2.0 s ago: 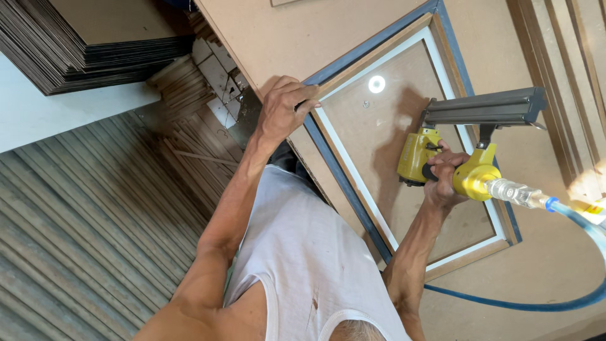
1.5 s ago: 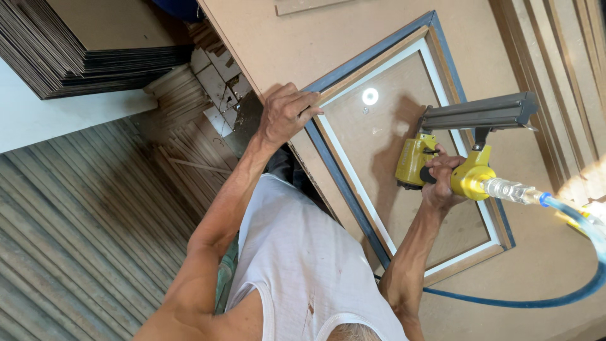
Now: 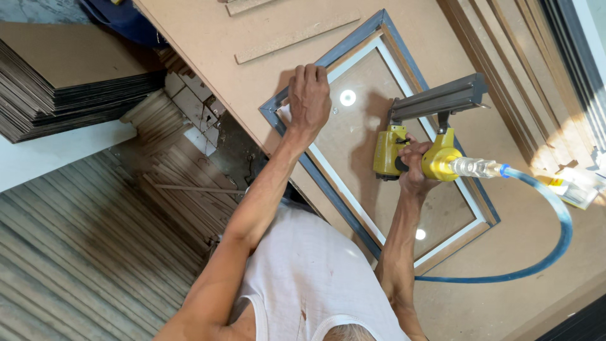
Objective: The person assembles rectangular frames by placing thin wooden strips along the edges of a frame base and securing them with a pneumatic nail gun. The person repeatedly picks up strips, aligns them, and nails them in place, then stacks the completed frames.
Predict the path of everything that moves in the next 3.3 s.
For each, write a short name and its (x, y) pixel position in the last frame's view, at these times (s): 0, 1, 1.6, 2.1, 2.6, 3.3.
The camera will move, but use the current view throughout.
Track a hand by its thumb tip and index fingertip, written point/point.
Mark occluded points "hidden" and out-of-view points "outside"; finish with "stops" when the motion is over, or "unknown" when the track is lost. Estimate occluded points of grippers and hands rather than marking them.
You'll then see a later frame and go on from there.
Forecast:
yellow pneumatic nail gun: (423, 135) (426, 100) (410, 84) (388, 106) (370, 113) (450, 222)
left hand: (317, 88)/(320, 72) (326, 80)/(329, 68) (331, 82)/(332, 72) (316, 92)/(321, 81) (303, 103)/(303, 94) (299, 98)/(300, 76)
right hand: (414, 154)/(420, 151) (421, 128)/(426, 121) (414, 111)/(418, 109) (389, 132)/(392, 126) (372, 136)/(374, 140) (441, 248)/(450, 246)

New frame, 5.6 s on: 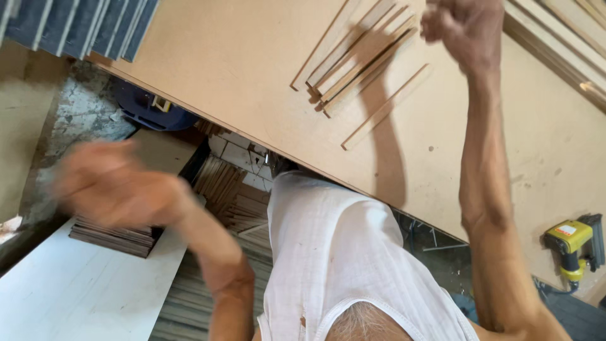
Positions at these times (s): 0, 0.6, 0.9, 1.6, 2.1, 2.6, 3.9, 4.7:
grey rectangular frame with white border: hidden hidden hidden hidden outside outside (458, 167) (458, 167)
short wooden strip: (385, 107) (364, 104) (254, 65) (267, 13) (267, 13) (267, 13) (267, 13) hidden
long wooden strip: hidden hidden hidden (561, 69) (561, 69) (561, 69) (551, 71) (507, 102)
left hand: (191, 122)/(177, 115) (318, 136)/(321, 131) (240, 91)/(226, 75) (409, 72)/(412, 58) outside outside (536, 64)/(561, 55) (503, 107)/(509, 103)
right hand: (440, 41)/(436, 32) (473, 144)/(471, 139) (493, 175)/(492, 169) (552, 229)/(551, 224) outside outside (557, 264)/(549, 260) (593, 253)/(597, 258)

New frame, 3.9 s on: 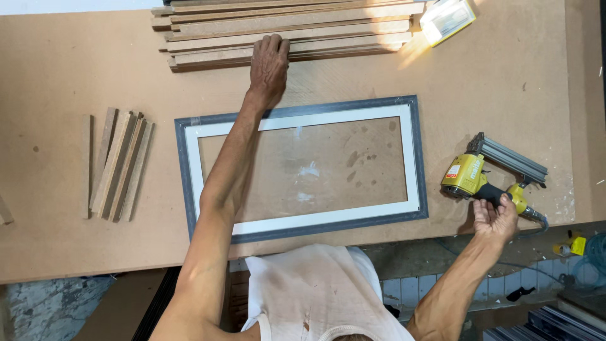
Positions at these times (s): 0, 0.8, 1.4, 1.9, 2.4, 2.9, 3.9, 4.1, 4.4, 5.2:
yellow pneumatic nail gun: (492, 177) (496, 162) (490, 157) (489, 158) (440, 159) (421, 146) (364, 148) (360, 147) (311, 154) (286, 159)
long wooden strip: (289, 57) (291, 97) (302, 122) (301, 122) (299, 125) (297, 127) (289, 126) stops
left hand: (284, 57)/(289, 40) (302, 99)/(302, 93) (313, 124)/(323, 114) (317, 123)/(322, 117) (318, 127)/(322, 121) (317, 125)/(324, 123) (309, 122)/(317, 121) (312, 119)/(316, 118) (254, 125)/(258, 121) (251, 131)/(260, 127)
right hand: (507, 189)/(503, 188) (508, 163)/(517, 165) (497, 155)/(505, 157) (493, 160)/(509, 156) (441, 170)/(449, 166) (423, 160)/(429, 155) (365, 162)/(368, 156) (359, 162)/(362, 156) (310, 164)/(311, 164) (291, 176)/(294, 169)

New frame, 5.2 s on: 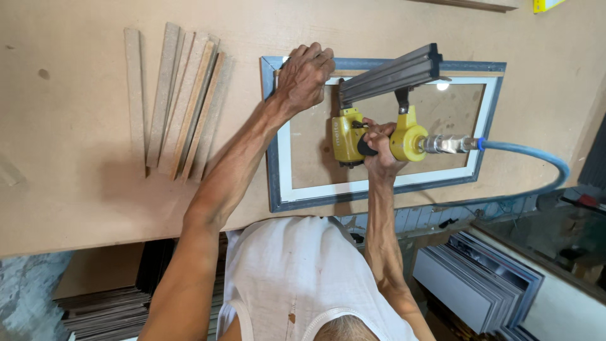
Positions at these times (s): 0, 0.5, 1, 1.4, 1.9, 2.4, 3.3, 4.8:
yellow pneumatic nail gun: (381, 118) (406, 110) (383, 100) (376, 96) (333, 69) (332, 70) (327, 120) (515, 164)
grey rectangular frame with white border: (379, 133) (379, 133) (379, 133) (379, 133) (379, 133) (379, 133) (379, 133) (545, 132)
long wooden strip: (379, 74) (384, 76) (384, 76) (384, 76) (384, 76) (384, 76) (384, 76) (561, 207)
short wooden strip: (213, 118) (199, 102) (268, 131) (262, 119) (273, 119) (275, 116) (272, 135) outside
left hand: (318, 72)/(330, 68) (190, 106)/(186, 99) (262, 142)/(261, 134) (259, 125)/(251, 114) (271, 125)/(262, 118) (272, 127)/(268, 119) (271, 156)/(266, 152) outside
right hand: (378, 136)/(387, 130) (408, 125)/(416, 119) (388, 113)/(392, 109) (384, 109)/(388, 107) (355, 78)/(354, 76) (357, 78)/(362, 81) (347, 130)/(351, 130) (516, 161)/(527, 157)

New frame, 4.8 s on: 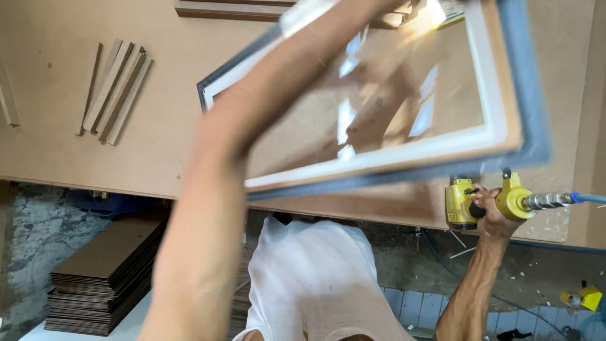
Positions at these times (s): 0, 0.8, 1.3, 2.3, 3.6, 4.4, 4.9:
yellow pneumatic nail gun: (488, 196) (496, 194) (493, 196) (497, 201) (491, 209) (419, 157) (421, 163)
grey rectangular frame with white border: (379, 99) (289, 146) stops
long wooden strip: (379, 168) (287, 207) stops
short wooden strip: (502, 71) (411, 160) stops
long wooden strip: hidden (280, 8) (283, 50) (298, 93) stops
left hand: (482, 35)/(482, 34) (285, 16)/(303, 1) (305, 65)/(308, 60) (311, 112)/(325, 106) (319, 103)/(329, 97) (316, 113)/(319, 111) (316, 115)/(320, 114)
right hand: (488, 192)/(502, 188) (494, 198)/(516, 195) (490, 198)/(505, 198) (493, 204)/(510, 202) (498, 216)/(502, 213) (416, 169)/(424, 166) (417, 181)/(423, 178)

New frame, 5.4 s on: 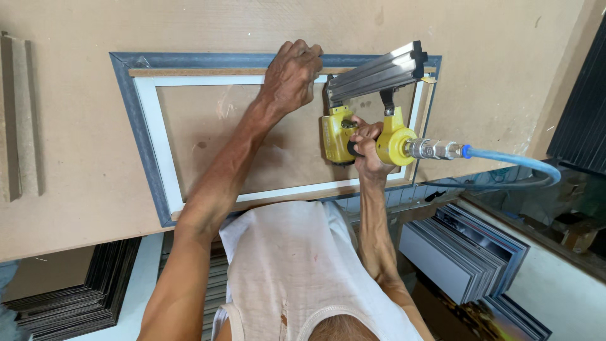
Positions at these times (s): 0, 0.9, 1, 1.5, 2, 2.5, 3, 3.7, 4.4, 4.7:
yellow pneumatic nail gun: (369, 118) (310, 117) (293, 117) (291, 126) (322, 104) (307, 69) (290, 70) (204, 44) (202, 49) (211, 102)
long wooden strip: (284, 71) (273, 70) (264, 72) (258, 68) (268, 73) stops
short wooden strip: (28, 118) (28, 118) (28, 118) (28, 118) (28, 118) (45, 111) (145, 117) (148, 116) (155, 113) (150, 119)
left hand: (306, 67)/(315, 66) (216, 64)/(223, 58) (205, 61)/(215, 57) (221, 71)/(233, 63) (166, 61)/(173, 47) (71, 134)/(58, 123) (159, 133)/(146, 121) (162, 129)/(149, 121) (168, 126)/(158, 116) (169, 146)/(157, 135)
right hand: (364, 140)/(372, 138) (309, 138)/(317, 130) (292, 138)/(299, 129) (289, 149)/(295, 141) (328, 124)/(330, 121) (315, 86)/(319, 76) (304, 89)/(303, 80) (236, 59)/(232, 57) (241, 60)/(236, 63) (246, 110)/(243, 114)

